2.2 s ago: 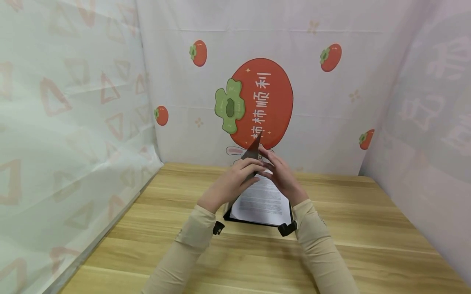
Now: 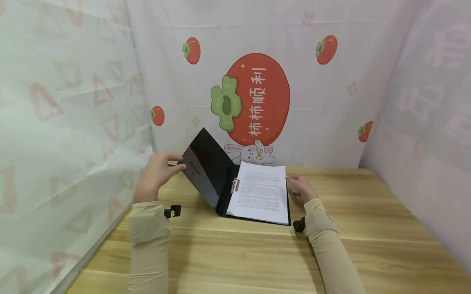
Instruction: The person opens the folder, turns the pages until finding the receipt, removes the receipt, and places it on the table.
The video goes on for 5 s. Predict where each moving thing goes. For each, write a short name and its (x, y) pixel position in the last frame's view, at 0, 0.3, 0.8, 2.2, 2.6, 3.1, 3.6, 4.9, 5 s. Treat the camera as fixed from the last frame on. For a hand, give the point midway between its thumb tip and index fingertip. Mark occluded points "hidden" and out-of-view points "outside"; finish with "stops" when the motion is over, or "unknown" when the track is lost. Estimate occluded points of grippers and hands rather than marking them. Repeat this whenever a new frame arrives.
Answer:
printed white paper sheet: (259, 192) (259, 192) (259, 192) (259, 190) (259, 189) (257, 186) (255, 185) (252, 175) (252, 175)
left hand: (183, 164) (178, 168) (171, 186) (185, 182) (193, 178) (220, 174) (238, 176) (268, 196) (269, 198)
right hand: (289, 180) (288, 180) (286, 180) (285, 177) (282, 177) (275, 171) (270, 169) (264, 167) (264, 167)

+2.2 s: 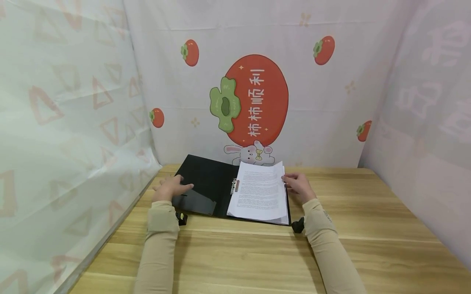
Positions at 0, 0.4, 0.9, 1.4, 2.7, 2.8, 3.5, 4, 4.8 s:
printed white paper sheet: (259, 190) (259, 190) (257, 187) (254, 185) (251, 176) stops
left hand: (185, 183) (192, 179) (220, 176) (238, 177) (268, 197) (269, 199) (267, 204) stops
right hand: (284, 178) (281, 177) (275, 171) (269, 170) (263, 168) (263, 168) (259, 168) (258, 170) (263, 167)

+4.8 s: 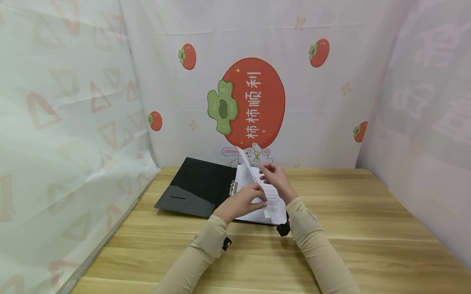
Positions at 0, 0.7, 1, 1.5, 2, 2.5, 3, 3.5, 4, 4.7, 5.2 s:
printed white paper sheet: (251, 177) (252, 179) (250, 182) (243, 181) (237, 182) (230, 184) (225, 187) (221, 189) stops
printed white paper sheet: (273, 198) (273, 198) (273, 198) (273, 198) (273, 198) (273, 198) (273, 198) (273, 198) (259, 193) (258, 190) (259, 185)
left hand: (267, 207) (255, 198) (250, 195) (240, 191) (228, 189) (217, 193) (210, 201) (208, 204) stops
right hand: (261, 168) (267, 170) (269, 173) (271, 176) (272, 177) (274, 180) (273, 180) (277, 179) stops

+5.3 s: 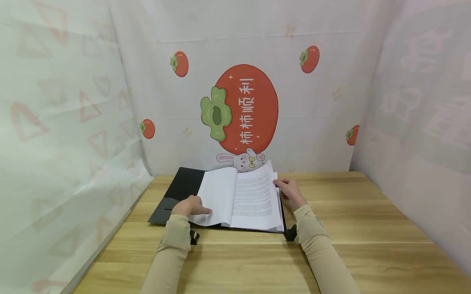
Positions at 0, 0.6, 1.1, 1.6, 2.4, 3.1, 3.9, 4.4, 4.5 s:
printed white paper sheet: (254, 197) (254, 195) (256, 193) (253, 183) (248, 183) stops
left hand: (204, 213) (224, 195) (255, 198) (265, 207) (266, 209) (263, 209) (260, 206) (255, 202) (253, 201)
right hand: (275, 183) (272, 180) (269, 178) (265, 177) (256, 176) (253, 177) (261, 174) (273, 180) (275, 182)

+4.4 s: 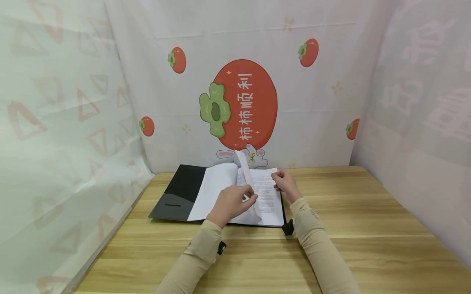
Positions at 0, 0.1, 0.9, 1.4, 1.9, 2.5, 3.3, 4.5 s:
printed white paper sheet: (247, 182) (247, 183) (230, 189) (225, 190) (221, 190) (220, 191) (218, 192) (219, 188)
printed white paper sheet: (266, 196) (266, 196) (266, 196) (266, 196) (266, 196) (266, 196) (254, 195) (256, 193)
left hand: (255, 199) (253, 198) (220, 192) (209, 195) (206, 201) (202, 206) (205, 207) (209, 204)
right hand: (273, 176) (275, 178) (276, 186) (277, 186) (277, 185) (277, 184) stops

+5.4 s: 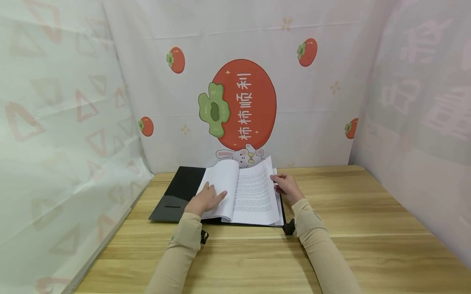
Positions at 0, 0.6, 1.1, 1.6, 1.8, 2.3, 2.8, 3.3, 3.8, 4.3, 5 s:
printed white paper sheet: (255, 192) (254, 190) (253, 183) (247, 178) (245, 178) (244, 178) (244, 179) (246, 182) (244, 183) (242, 185) (237, 187)
left hand: (217, 190) (237, 188) (252, 192) (259, 196) (260, 198) (259, 202) (259, 204) (260, 204) (254, 201) (248, 200) (232, 196)
right hand: (273, 178) (267, 175) (260, 174) (253, 176) (250, 177) (248, 178) (249, 177) (250, 176) (263, 175) (276, 172) (273, 182)

